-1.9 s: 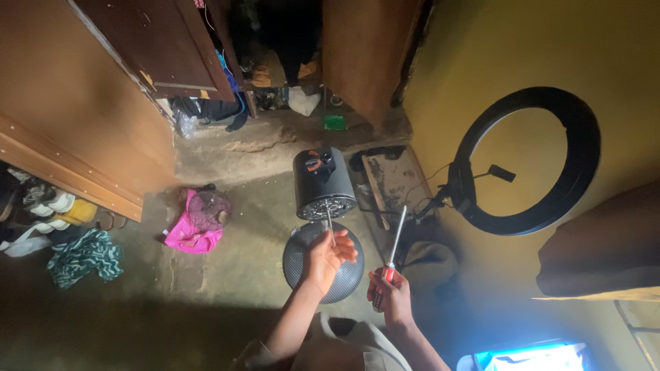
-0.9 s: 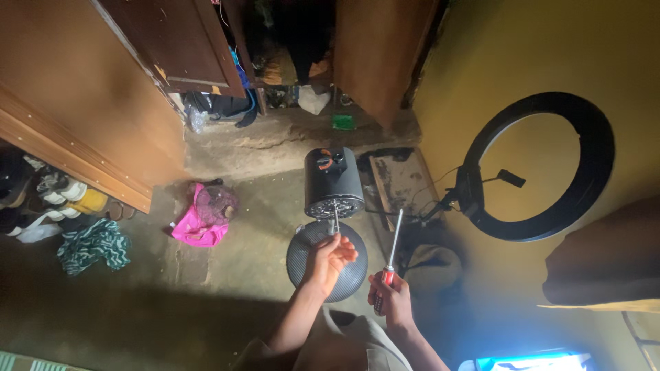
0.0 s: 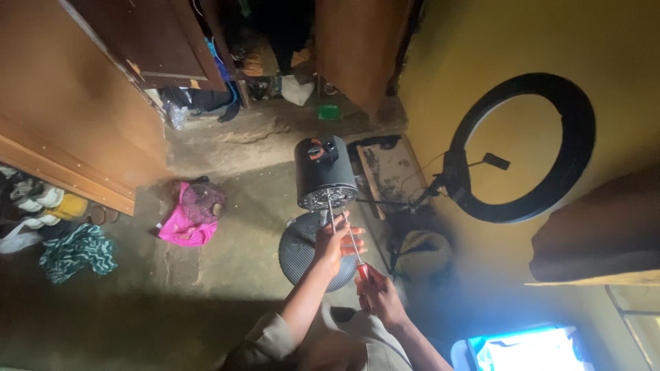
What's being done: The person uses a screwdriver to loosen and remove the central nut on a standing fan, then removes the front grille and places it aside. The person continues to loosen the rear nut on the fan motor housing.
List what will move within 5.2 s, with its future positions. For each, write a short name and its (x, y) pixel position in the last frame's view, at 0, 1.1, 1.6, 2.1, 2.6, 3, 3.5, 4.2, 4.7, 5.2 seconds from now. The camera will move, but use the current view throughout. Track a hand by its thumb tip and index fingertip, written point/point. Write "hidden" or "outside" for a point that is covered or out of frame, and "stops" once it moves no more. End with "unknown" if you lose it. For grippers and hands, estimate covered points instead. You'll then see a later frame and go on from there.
red-handled screwdriver: (361, 268) (361, 262) (362, 260) (362, 247) (362, 248) (364, 249) (363, 248) (365, 245) (364, 242) (365, 240)
left hand: (348, 225)/(347, 212) (348, 220)/(345, 207) (349, 217)/(347, 206) (318, 213)/(324, 211) (334, 216)/(323, 198) (333, 214)/(324, 197) (331, 214)/(327, 202) (331, 216)/(326, 200) (336, 218)/(342, 224) (354, 218)/(357, 223)
right hand: (359, 281)/(356, 266) (361, 275)/(354, 261) (366, 266)/(351, 261) (373, 264)/(360, 245) (373, 265)/(361, 246) (369, 269)/(361, 245) (368, 266)/(361, 243) (376, 263)/(362, 244) (367, 267)/(364, 240) (370, 265)/(375, 254)

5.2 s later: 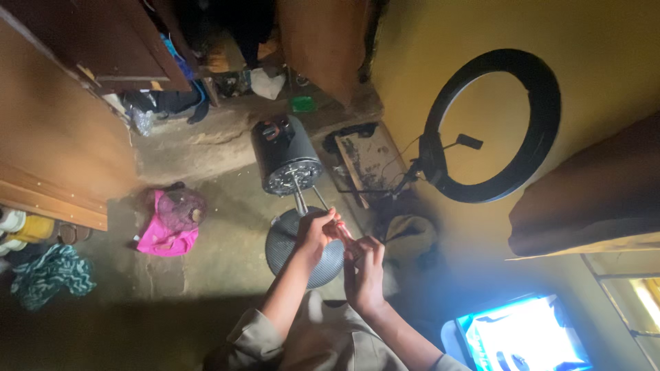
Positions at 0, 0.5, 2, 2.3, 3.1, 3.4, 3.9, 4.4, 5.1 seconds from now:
left hand: (332, 208)/(335, 213) (338, 211)/(339, 218) (336, 208)/(340, 214) (338, 209)/(339, 215) (326, 202)/(333, 200) (326, 198)/(329, 193) (309, 189)/(317, 188) stops
right hand: (348, 254)/(352, 242) (348, 261)/(359, 244) (349, 258)/(359, 244) (353, 259)/(355, 244) (347, 255)/(359, 240) (348, 256)/(364, 241) (349, 257)/(359, 246) (347, 257)/(366, 244) (358, 259)/(364, 250)

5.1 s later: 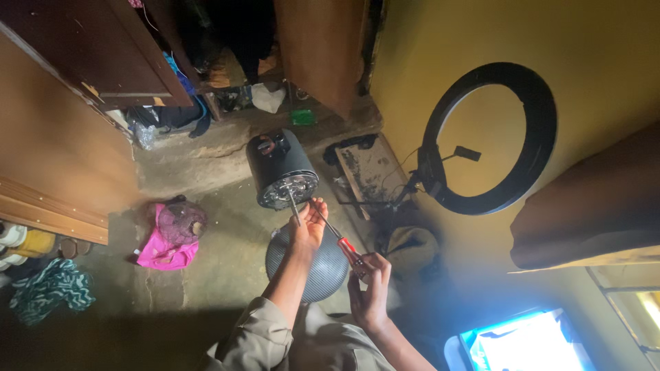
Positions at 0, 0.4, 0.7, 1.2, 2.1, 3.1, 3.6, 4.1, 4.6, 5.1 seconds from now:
red-handled screwdriver: (342, 242) (344, 250) (337, 268) (316, 266) (316, 265) (309, 265) (297, 263) (302, 259) (296, 260) (293, 263)
left hand: (307, 203)/(314, 201) (307, 206)/(313, 206) (294, 221)/(301, 222) (276, 226)/(282, 226) (282, 223)/(286, 221) (279, 223)/(285, 224) (275, 229)/(279, 235) (297, 233)/(292, 245) (292, 233)/(293, 243) (293, 234)/(297, 239)
right hand: (355, 273)/(361, 264) (357, 281)/(364, 275) (346, 290)/(356, 271) (326, 288)/(318, 283) (325, 282)/(319, 281) (325, 274)/(310, 277) (297, 286)/(299, 276) (295, 280)/(306, 267) (298, 279)/(295, 271) (290, 287)/(293, 279)

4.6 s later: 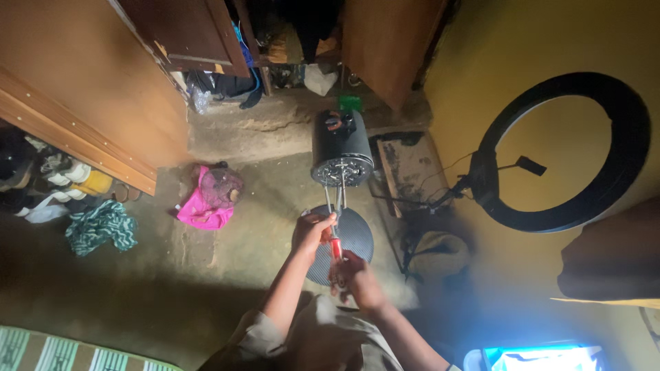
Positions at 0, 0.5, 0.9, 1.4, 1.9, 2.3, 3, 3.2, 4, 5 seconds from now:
left hand: (333, 216)/(332, 226) (333, 218)/(335, 223) (331, 218)/(334, 222) (328, 215)/(330, 218) (325, 210)/(331, 213) (326, 205)/(334, 210) (329, 207)/(331, 208) (325, 203)/(330, 207) (324, 203)/(331, 204) (319, 195)/(325, 195)
right hand: (335, 262)/(331, 254) (326, 269)/(329, 261) (316, 275)/(330, 265) (320, 275)/(329, 259) (332, 280)/(327, 272) (330, 274)/(329, 266) (323, 278)/(325, 265) (338, 275)/(328, 267) (335, 279)/(332, 262) (344, 269)/(335, 258)

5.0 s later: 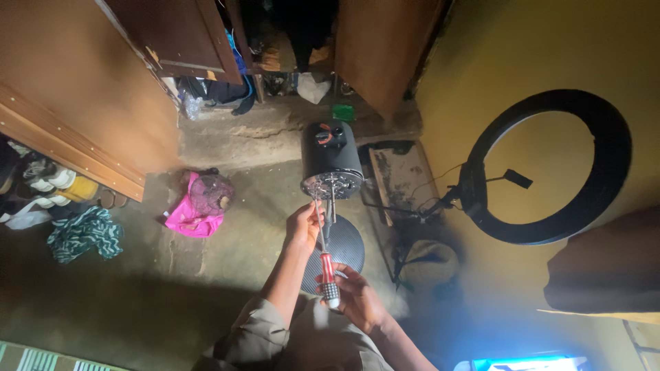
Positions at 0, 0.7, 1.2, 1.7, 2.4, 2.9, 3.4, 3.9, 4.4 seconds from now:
red-handled screwdriver: (326, 258) (339, 267) (344, 271) (346, 271) (345, 262) (345, 260) (355, 274) (374, 276) (356, 264)
left hand: (312, 203)/(318, 203) (310, 204)/(318, 205) (312, 203)/(316, 204) (312, 204)/(315, 208) (307, 208)/(311, 208) (309, 210)/(309, 211) (309, 217)/(307, 224) (331, 223)/(340, 223) (331, 216)/(333, 211)
right hand: (337, 278)/(328, 267) (336, 295)/(331, 277) (342, 301)/(337, 283) (343, 301)/(339, 281) (341, 288)/(341, 273) (343, 288)/(340, 270) (360, 301)/(352, 284) (375, 287)/(365, 287) (360, 273)/(350, 273)

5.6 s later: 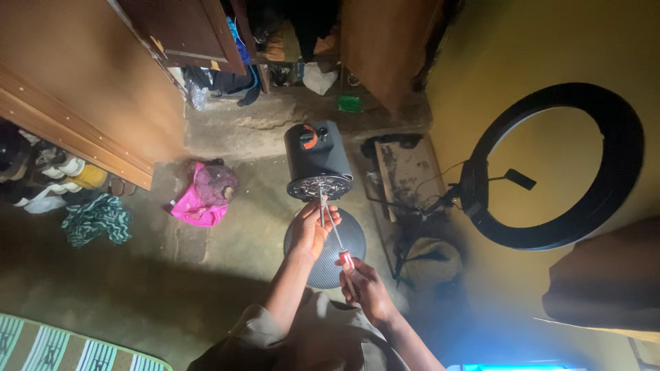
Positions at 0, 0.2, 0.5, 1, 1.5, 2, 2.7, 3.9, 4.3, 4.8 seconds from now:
red-handled screwdriver: (344, 256) (343, 254) (344, 255) (341, 257) (338, 248) (344, 245) (339, 245) (340, 243) (339, 244) (329, 251)
left hand: (322, 202)/(326, 198) (320, 202)/(325, 198) (318, 202)/(324, 198) (320, 202)/(326, 200) (311, 206)/(326, 214) (324, 206)/(331, 211) (328, 204)/(331, 211) (331, 200)/(333, 207) (320, 199)/(323, 209) (322, 208)/(327, 211)
right hand: (346, 262)/(336, 264) (346, 263)/(336, 265) (344, 263)/(335, 265) (351, 263)/(332, 269) (346, 263)/(332, 259) (351, 269)/(345, 246) (335, 275)/(338, 271) (343, 276)/(357, 267) (338, 277)/(352, 273) (330, 277)/(335, 272)

